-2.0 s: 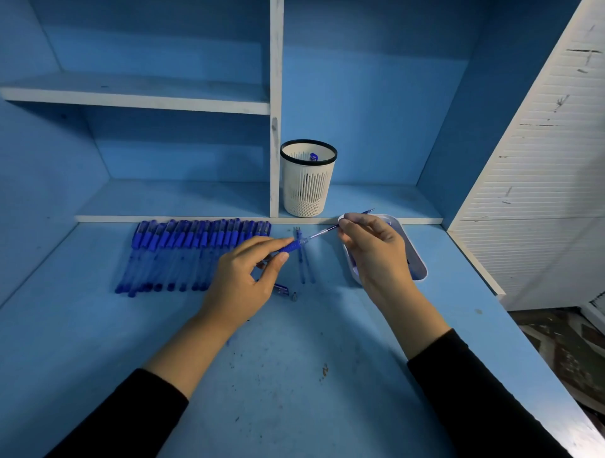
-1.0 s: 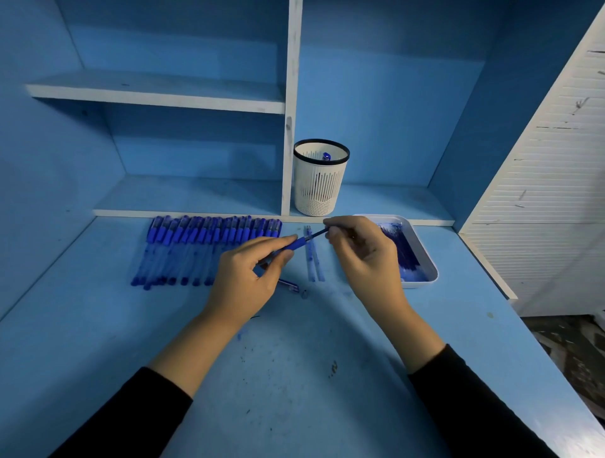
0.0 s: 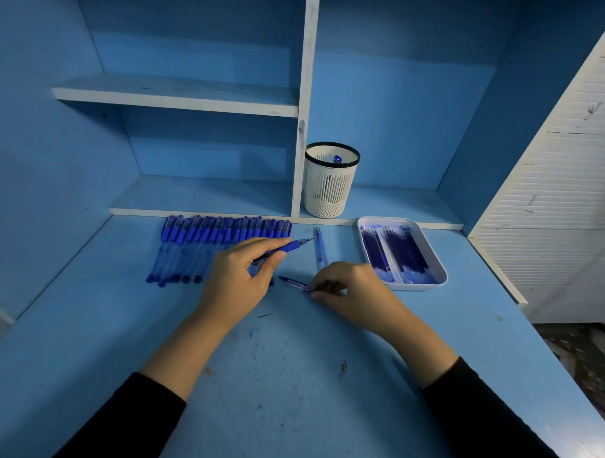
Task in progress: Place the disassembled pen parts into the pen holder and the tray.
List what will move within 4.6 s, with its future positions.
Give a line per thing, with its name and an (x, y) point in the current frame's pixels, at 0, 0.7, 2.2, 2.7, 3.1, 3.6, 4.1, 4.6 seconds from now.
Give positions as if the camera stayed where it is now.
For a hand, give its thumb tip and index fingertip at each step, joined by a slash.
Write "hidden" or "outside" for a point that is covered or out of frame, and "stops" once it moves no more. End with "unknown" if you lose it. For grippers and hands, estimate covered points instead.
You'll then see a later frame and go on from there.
blue gel pen: (284, 249) (292, 260) (293, 263) (293, 264) (293, 264) (295, 269) (286, 258) (275, 256)
silver pen tip cone: (311, 292) (319, 255) (320, 258) (321, 259) (321, 260) (318, 267) (311, 253) (297, 250)
left hand: (280, 252)/(284, 237) (291, 264)/(297, 247) (293, 266)/(299, 250) (292, 267)/(300, 252) (293, 267)/(300, 252) (295, 272)/(301, 256) (284, 263)/(291, 247) (272, 261)/(279, 245)
right hand: (315, 295)/(312, 291) (324, 261)/(321, 250) (322, 264)/(320, 254) (320, 266)/(320, 257) (317, 269)/(321, 252) (318, 269)/(320, 265) (317, 260)/(320, 253) (309, 282)/(299, 277)

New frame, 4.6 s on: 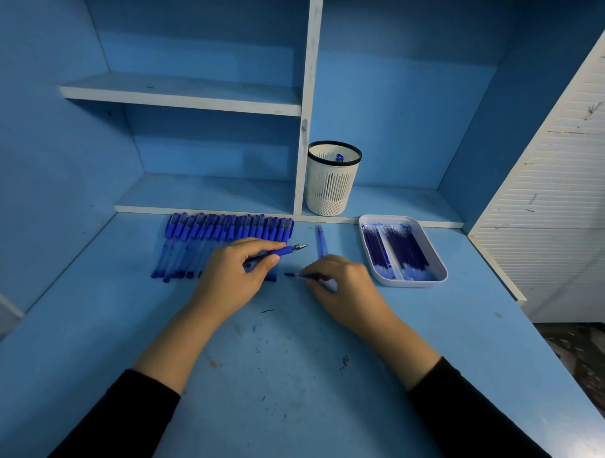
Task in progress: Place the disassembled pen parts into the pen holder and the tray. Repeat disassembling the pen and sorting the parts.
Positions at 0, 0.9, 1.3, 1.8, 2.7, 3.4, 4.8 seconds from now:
blue gel pen: (278, 252) (296, 263) (297, 265) (302, 244) (347, 153) (340, 154) (340, 154)
blue gel pen: (288, 234) (288, 234) (288, 234) (288, 234) (288, 234) (276, 243) (270, 243)
blue pen cap: (304, 277) (320, 262) (317, 264) (327, 236) hidden hidden hidden
left hand: (275, 257)/(282, 242) (291, 265)/(300, 252) (287, 265)/(300, 251) (297, 248)/(306, 236) (258, 250)/(258, 226) (259, 251)/(262, 228) (278, 236)/(272, 209)
right hand: (312, 278)/(302, 273) (329, 259)/(321, 253) (324, 262)/(318, 254) (325, 240)/(322, 220) (352, 148)/(350, 140) (279, 254)/(280, 241) (299, 258)/(297, 241)

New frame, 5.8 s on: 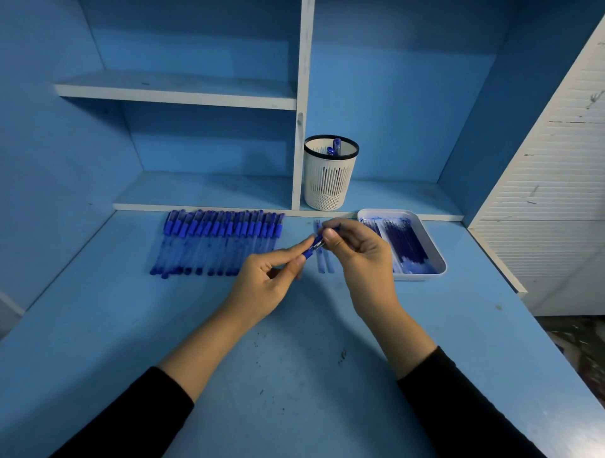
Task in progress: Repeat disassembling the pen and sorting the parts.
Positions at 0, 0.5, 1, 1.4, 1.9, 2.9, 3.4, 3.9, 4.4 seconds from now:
blue gel pen: (304, 255) (287, 237) (276, 242) (284, 259) (285, 257) (284, 257) (275, 256) (280, 264) (271, 252)
blue pen cap: (319, 241) (311, 244) (293, 277) stops
silver pen tip cone: hidden (302, 223) (296, 235) (306, 254) (306, 253) (313, 252) (322, 245) (318, 248) (310, 278)
nearly empty pen refill: hidden hidden hidden hidden hidden hidden (306, 249) (307, 254) (298, 237)
left hand: (302, 259)/(312, 236) (289, 246)/(290, 228) (278, 250)/(284, 232) (287, 260)/(297, 247) (287, 261)/(297, 246) (287, 263)/(296, 247) (285, 259)/(293, 244) (290, 266)/(309, 248) (278, 256)/(295, 236)
right hand: (327, 233)/(324, 226) (321, 246)/(318, 237) (301, 250)/(304, 259) (310, 258)/(307, 251) (309, 250)/(311, 251) (314, 258)/(310, 251) (322, 250)/(319, 240) (319, 251)/(315, 243) (311, 273)/(311, 271)

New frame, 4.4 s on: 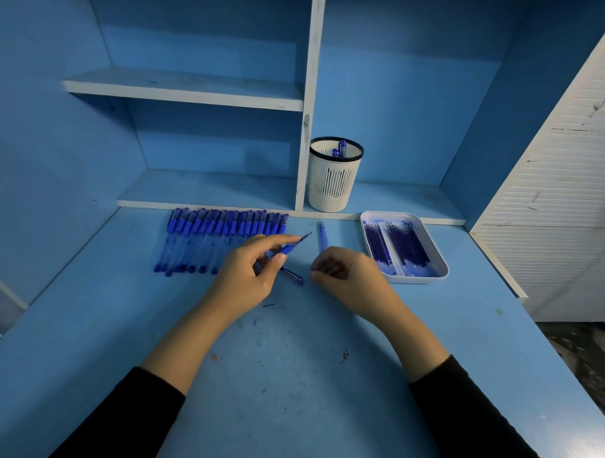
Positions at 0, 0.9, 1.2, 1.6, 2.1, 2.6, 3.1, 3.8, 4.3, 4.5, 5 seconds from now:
blue gel pen: (281, 252) (291, 259) (294, 256) (294, 257) (295, 251) (296, 230) (308, 241) (309, 241) (308, 238) stops
nearly empty pen refill: (303, 238) (322, 241) (336, 228) (337, 227) (363, 220) (337, 235) (332, 230) stops
blue ink refill: hidden hidden hidden hidden hidden hidden (396, 249) (385, 226) (357, 221) (356, 221) (334, 222)
left hand: (282, 256)/(299, 237) (292, 264)/(309, 243) (295, 262)/(311, 240) (299, 262)/(315, 239) (301, 252)/(312, 231) (298, 233)/(301, 219) (310, 245)/(318, 232) (311, 245)/(317, 230) (310, 242)/(315, 227) stops
right hand: (314, 274)/(314, 272) (333, 236)/(328, 235) (335, 235)/(350, 215) (344, 230)/(344, 216) (362, 219)/(360, 201) (343, 227)/(332, 221) (397, 252)/(395, 249) (388, 227)/(377, 217) (358, 218)/(364, 215) (359, 216)/(364, 215) (343, 222)/(348, 212)

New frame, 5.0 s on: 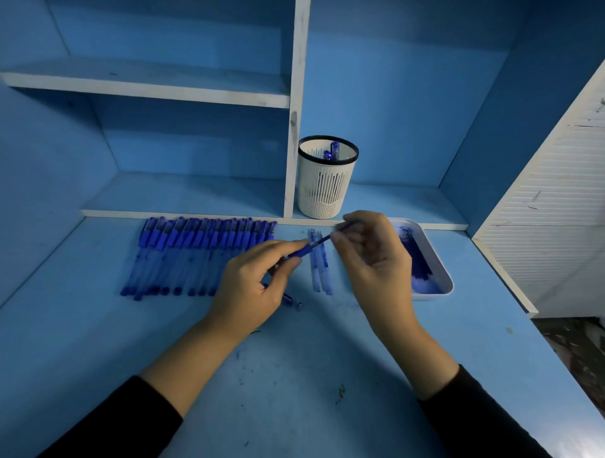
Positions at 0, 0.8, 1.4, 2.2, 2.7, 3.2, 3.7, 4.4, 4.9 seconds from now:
blue gel pen: (294, 254) (275, 254) (274, 263) (280, 273) (280, 273) (280, 273) (284, 277) (257, 259) (262, 267)
blue pen cap: (287, 300) (287, 300) (287, 300) (287, 300) (287, 300) (287, 300) (287, 300) (285, 295) (315, 267)
silver pen tip cone: (299, 306) (299, 306) (322, 251) (306, 267) (306, 268) (311, 267) (313, 272) (281, 253) (288, 263)
blue ink refill: (327, 237) (298, 244) (299, 256) hidden hidden hidden hidden hidden hidden
left hand: (295, 257)/(302, 241) (275, 256)/(281, 239) (274, 265)/(283, 249) (283, 274)/(295, 258) (283, 274)/(293, 258) (283, 274)/(294, 258) (286, 278)/(293, 261) (256, 261)/(264, 247) (262, 270)/(273, 255)
right hand: (337, 237)/(342, 225) (315, 275)/(313, 263) (329, 257)/(325, 249) (309, 272)/(309, 267) (309, 272)/(309, 269) (307, 275)/(309, 264) (311, 276)/(309, 270) (284, 303)/(278, 292) (329, 260)/(318, 259)

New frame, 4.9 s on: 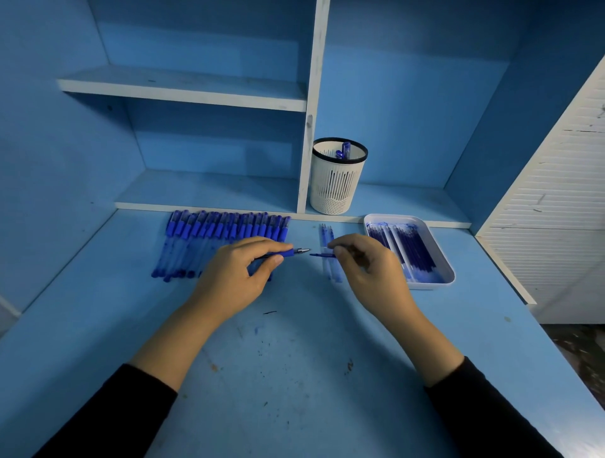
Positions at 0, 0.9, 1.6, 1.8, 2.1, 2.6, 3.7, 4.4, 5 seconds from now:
blue gel pen: (279, 254) (297, 267) (342, 204) (402, 127) (365, 136) (347, 156) stops
blue gel pen: (283, 234) (283, 234) (283, 234) (283, 234) (283, 234) (283, 234) (281, 239) (277, 243) (305, 263)
blue pen cap: (327, 255) (319, 267) hidden hidden hidden hidden hidden hidden hidden
left hand: (278, 256)/(289, 244) (281, 264)/(297, 255) (264, 230)/(269, 210) (254, 239)/(252, 219) (256, 245)/(255, 222) (257, 243)/(255, 221) (256, 246)/(259, 224) (273, 232)/(274, 210) (309, 264)/(312, 243)
right hand: (340, 249)/(330, 248) (315, 270)/(313, 259) (376, 202)/(389, 186) (439, 120)/(456, 103) (376, 123)/(379, 110) (341, 206)/(339, 195) (294, 260)/(290, 245) (295, 269)/(292, 250) (325, 240)/(327, 222)

